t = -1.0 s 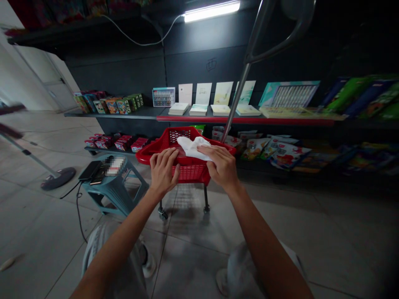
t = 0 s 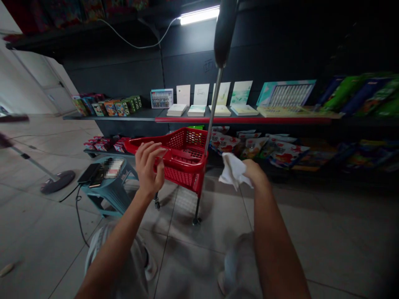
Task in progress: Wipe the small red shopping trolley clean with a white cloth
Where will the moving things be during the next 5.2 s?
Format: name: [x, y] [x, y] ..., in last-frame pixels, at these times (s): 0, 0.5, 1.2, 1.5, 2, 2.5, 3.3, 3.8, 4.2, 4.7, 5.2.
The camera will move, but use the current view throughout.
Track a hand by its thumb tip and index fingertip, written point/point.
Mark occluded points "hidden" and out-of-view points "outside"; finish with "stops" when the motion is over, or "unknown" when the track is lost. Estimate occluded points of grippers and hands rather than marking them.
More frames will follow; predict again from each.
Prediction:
small red shopping trolley: [179, 160] [182, 157] [188, 157] [188, 156] [188, 158] [184, 161] [186, 161] stops
white cloth: [234, 171] [220, 129] [177, 140] [178, 147] [205, 155] [183, 153] [209, 161] [226, 161] [213, 161] [204, 162] [224, 158]
left hand: [162, 160]/[166, 151] [189, 173]/[190, 165] [165, 161]/[169, 158] [159, 161]/[162, 156] [142, 154]/[147, 151] [135, 157]/[141, 156] [143, 157]/[138, 152] [137, 159]/[130, 150] [143, 161]/[137, 152] [142, 161]/[147, 160] [145, 158]/[152, 153]
right hand: [237, 168]/[239, 167] [224, 138]/[218, 132] [181, 155]/[182, 145] [185, 157]/[183, 152] [205, 165]/[202, 160] [187, 160]/[186, 160] [212, 161]/[209, 158] [232, 163]/[231, 160] [217, 164]/[216, 165] [209, 165]/[206, 161] [230, 161]/[229, 156]

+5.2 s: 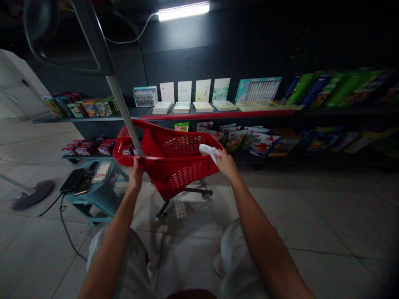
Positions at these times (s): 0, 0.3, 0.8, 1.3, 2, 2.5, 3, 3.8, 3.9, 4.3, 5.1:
small red shopping trolley: [178, 160] [179, 160] [182, 157] [182, 155] stops
white cloth: [210, 152] [201, 155] [165, 156] [161, 155] [164, 156] [157, 154] [150, 152] [164, 157] [168, 159] [172, 163] [180, 139]
left hand: [135, 159]/[141, 153] [138, 158]/[145, 154] [143, 158]/[151, 155] [149, 155]/[155, 153] unknown
right hand: [216, 155]/[215, 150] [207, 158]/[205, 152] [175, 166]/[171, 153] [165, 169]/[160, 157] [167, 171]/[160, 164] [171, 167]/[162, 159] [165, 164]/[157, 157] [181, 151]/[176, 147] [178, 153]/[174, 150] [175, 155]/[171, 155] [187, 153]/[181, 140]

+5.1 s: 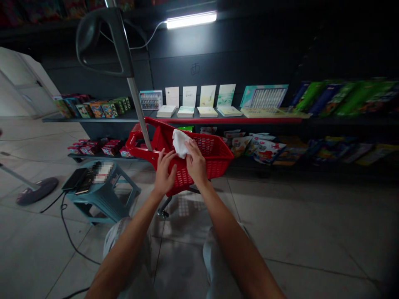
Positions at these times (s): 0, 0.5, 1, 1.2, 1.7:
white cloth: [181, 143] [196, 157] [219, 159] [228, 160] [221, 159]
left hand: [175, 164]/[176, 154] [163, 156]/[167, 150] [163, 155]/[163, 153] [170, 156]/[164, 154] [178, 153]/[174, 152]
right hand: [188, 157]/[182, 143] [203, 162]/[194, 153] unknown

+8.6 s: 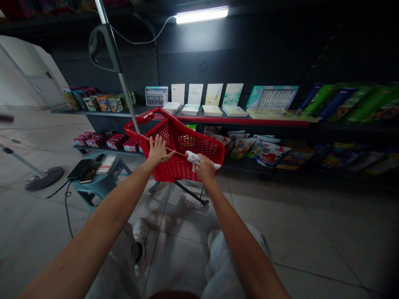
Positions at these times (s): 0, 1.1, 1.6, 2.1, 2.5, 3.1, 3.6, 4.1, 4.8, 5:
small red shopping trolley: [183, 154] [178, 152] [174, 150] [169, 148] [169, 150] [168, 150] [168, 151] [171, 151] [179, 152] [180, 153]
white cloth: [196, 160] [179, 163] [171, 173] [167, 172] [168, 175] [182, 175] [185, 174] [174, 176] [168, 178] [176, 180]
left hand: [172, 150]/[164, 140] [170, 156]/[155, 153] unknown
right hand: [197, 162]/[196, 158] [185, 172]/[181, 162] [175, 179]/[173, 169] [172, 180]/[168, 169] [177, 184]/[170, 173] [193, 178]/[187, 173] [193, 177]/[189, 174] [179, 174]/[181, 177] [167, 176]/[171, 179] [174, 176]/[178, 179]

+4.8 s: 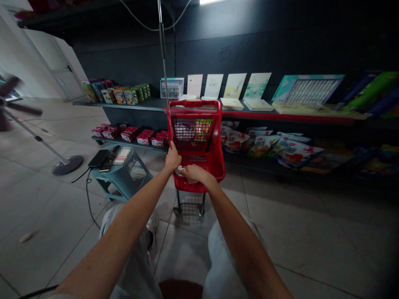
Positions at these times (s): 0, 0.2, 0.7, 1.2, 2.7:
white cloth: [183, 173] [192, 175] [196, 157] [186, 176] [183, 174]
right hand: [183, 171]/[185, 174] [190, 171]/[193, 175] [203, 160]/[203, 159] [185, 173]/[183, 174] [182, 173]/[180, 176]

